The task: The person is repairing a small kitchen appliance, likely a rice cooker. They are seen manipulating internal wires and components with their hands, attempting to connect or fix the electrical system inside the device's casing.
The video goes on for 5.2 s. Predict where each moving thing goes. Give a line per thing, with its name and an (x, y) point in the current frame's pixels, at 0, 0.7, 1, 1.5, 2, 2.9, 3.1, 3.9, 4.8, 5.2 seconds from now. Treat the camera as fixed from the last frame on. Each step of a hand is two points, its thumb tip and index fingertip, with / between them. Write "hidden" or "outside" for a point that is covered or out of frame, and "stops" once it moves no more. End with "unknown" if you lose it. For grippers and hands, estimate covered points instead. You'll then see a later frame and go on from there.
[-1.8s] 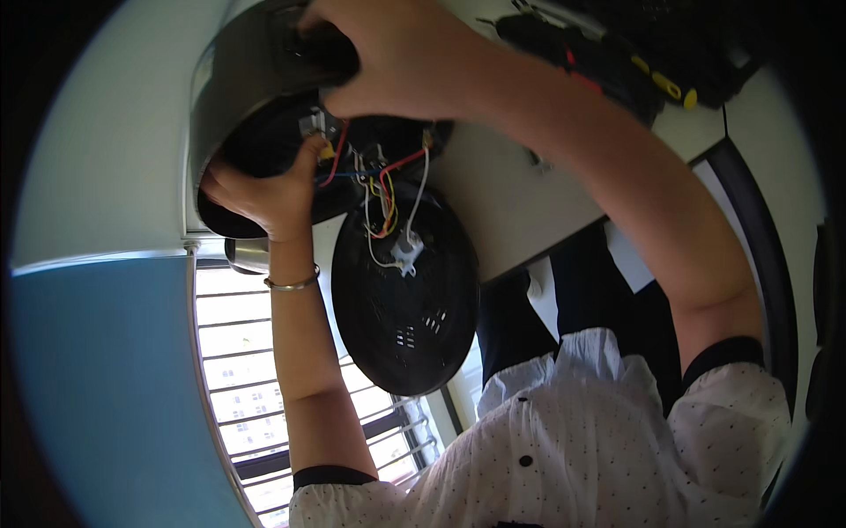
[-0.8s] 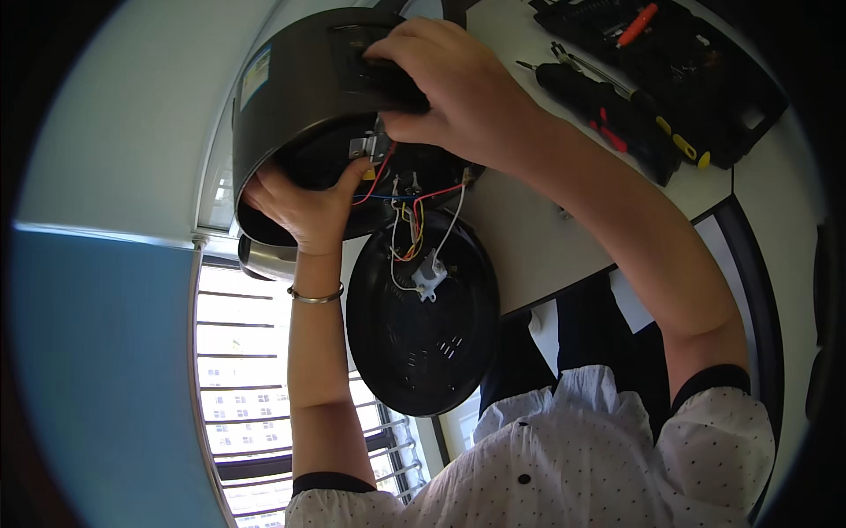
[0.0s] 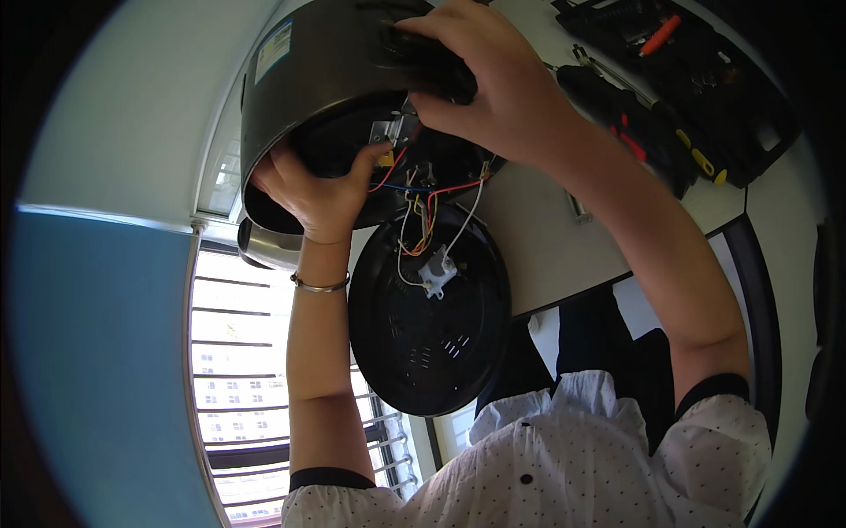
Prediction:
dark rice cooker body: (360, 106) (344, 104) (336, 107) (328, 116) (326, 124) (346, 123) (355, 121) (339, 123) (343, 117) (336, 122)
metal switch lever plate: (393, 129) (403, 131) (406, 130) (410, 126) (416, 121) (422, 109) (429, 100) (418, 108) (422, 100) (416, 106)
left hand: (385, 141)/(281, 116) (387, 147)/(293, 116) (394, 145)/(300, 115) (390, 142)/(302, 115) (395, 138)/(310, 110) (387, 128)/(309, 93) (389, 120)/(313, 83) (395, 131)/(313, 94) (400, 122)/(327, 86) (394, 119)/(320, 89)
right hand: (422, 104)/(412, 27) (433, 100)/(414, 35) (439, 99)/(419, 32) (434, 136)/(397, 22) (439, 133)/(414, 31) (449, 111)/(448, 19) (452, 104)/(458, 15) (447, 111)/(444, 21) (443, 111)/(440, 13) (436, 122)/(421, 5)

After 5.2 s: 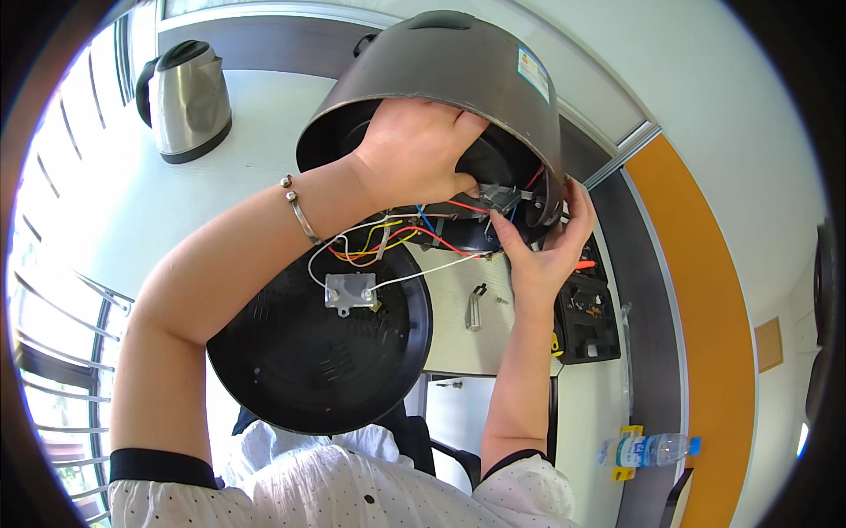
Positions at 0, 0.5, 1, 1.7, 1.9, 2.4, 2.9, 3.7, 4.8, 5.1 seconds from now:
dark rice cooker body: (439, 121) (441, 120) (438, 122) (439, 122) (439, 121) (446, 122) (463, 123) (485, 143) stops
metal switch lever plate: (498, 197) (498, 194) (503, 193) (505, 194) (506, 194) (502, 193) (500, 194) (484, 188) stops
left hand: (465, 174)/(485, 108) (468, 175)/(488, 107) (469, 173)/(491, 105) (471, 176)/(497, 110) (470, 175)/(495, 111) (472, 175)/(492, 111) (464, 179)/(484, 109) (446, 170)/(471, 91) (433, 156)/(469, 83) (438, 156)/(474, 86)
right hand: (491, 214)/(575, 179) (485, 210)/(577, 179) (507, 212)/(569, 182) (501, 208)/(575, 183) (497, 206)/(574, 181) (487, 208)/(573, 183) (483, 207)/(570, 185) (474, 219)/(563, 196) (477, 216)/(558, 202) (481, 214)/(563, 201)

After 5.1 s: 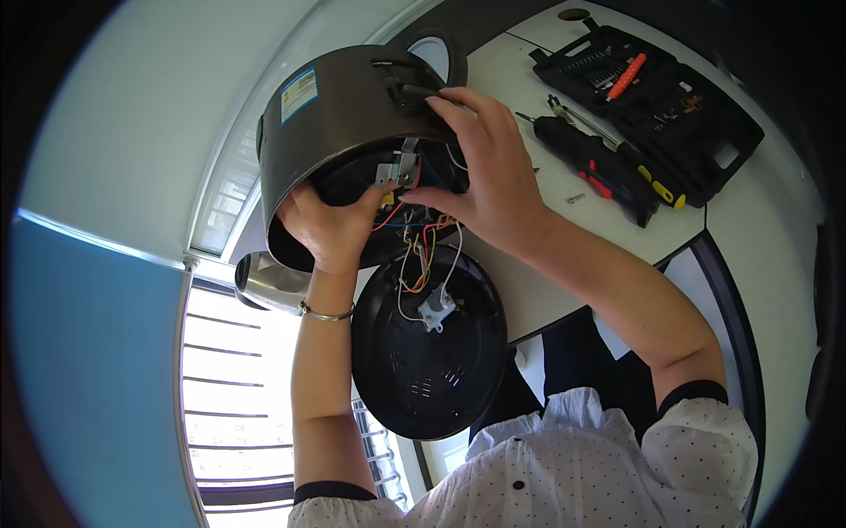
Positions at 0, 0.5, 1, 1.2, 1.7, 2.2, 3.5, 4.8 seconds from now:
dark rice cooker body: (360, 152) (356, 155) (354, 152) (353, 153) (354, 151) (354, 153) (365, 147) (382, 155)
right hand: (421, 189)/(434, 104) (419, 181)/(424, 110) (420, 180)/(421, 110) (420, 182)/(420, 110) (422, 181)/(424, 101) (418, 182)/(413, 99) (434, 158)/(435, 91) (481, 140)/(458, 94)

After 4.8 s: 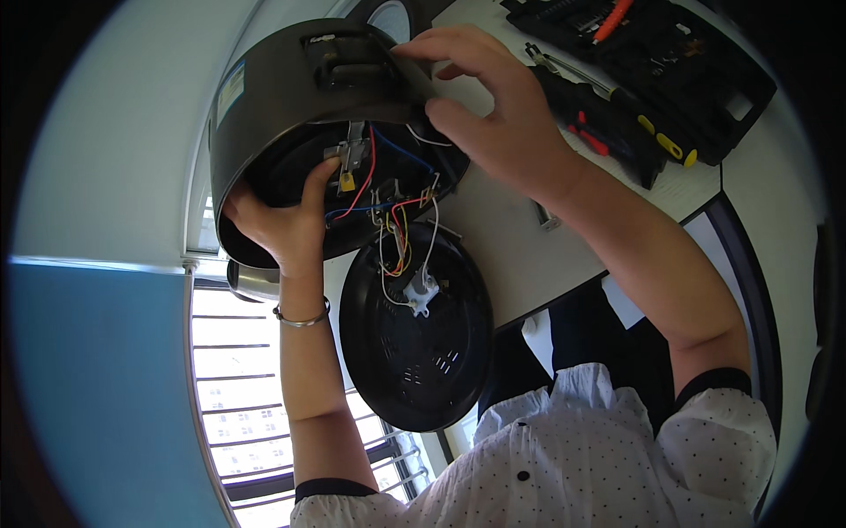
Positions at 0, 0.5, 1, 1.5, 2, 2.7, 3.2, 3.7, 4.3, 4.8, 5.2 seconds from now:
small forked metal bracket: (543, 215) (543, 215) (535, 197) (525, 198) (461, 195) (475, 176) (486, 180) (490, 186) (501, 205) stops
right hand: (439, 99)/(401, 50) (550, 162)/(537, 137) (560, 221)/(563, 205) (554, 220)/(551, 204) (495, 188)/(491, 175) (488, 196)/(484, 167) (499, 220)/(495, 181) (504, 228)/(497, 190) (508, 241)/(499, 220) (507, 250)/(499, 228) (511, 254)/(498, 227)

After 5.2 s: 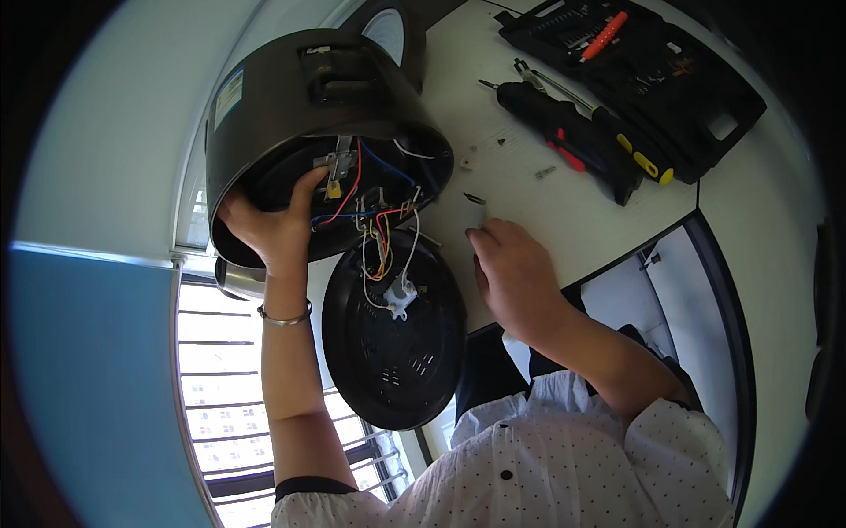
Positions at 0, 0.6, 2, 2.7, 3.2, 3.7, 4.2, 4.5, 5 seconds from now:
dark rice cooker body: (322, 143) (314, 145) (302, 151) (303, 147) stops
small forked metal bracket: (475, 213) (475, 210) (471, 214) (459, 210) (450, 193) (427, 194) (411, 199) (406, 192) (405, 182)
left hand: (320, 167)/(246, 153) (331, 164)/(255, 147) (335, 158)/(256, 143) stops
right hand: (486, 264)/(474, 238) (494, 250)/(473, 226) (501, 232)/(489, 227) (479, 225)/(477, 211) (460, 212)/(454, 188) (423, 198)/(430, 192) (407, 204)/(413, 202) (407, 192)/(405, 184) (410, 190)/(403, 180)

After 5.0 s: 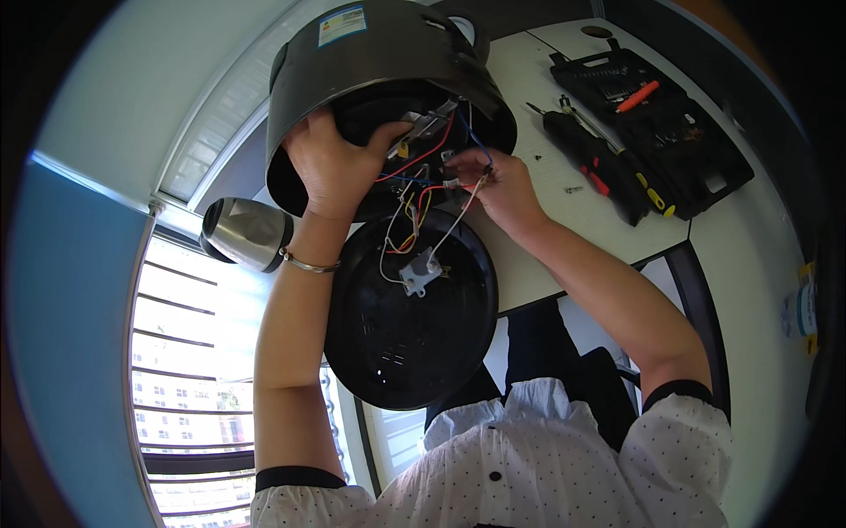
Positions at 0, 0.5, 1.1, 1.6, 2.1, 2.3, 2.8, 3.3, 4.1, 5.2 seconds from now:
small forked metal bracket: (449, 169) (453, 172) (458, 175) (441, 178) (436, 177) (437, 172) (428, 160) (429, 161) (426, 155) (419, 153)
right hand: (453, 177)/(448, 167) (457, 178)/(455, 170) (452, 172)/(464, 180) (442, 161)/(444, 172) (449, 168)/(444, 169) (448, 163)/(443, 164) (442, 162)/(436, 154) (446, 152)/(437, 158) (444, 149)/(433, 145) (439, 150)/(424, 161)

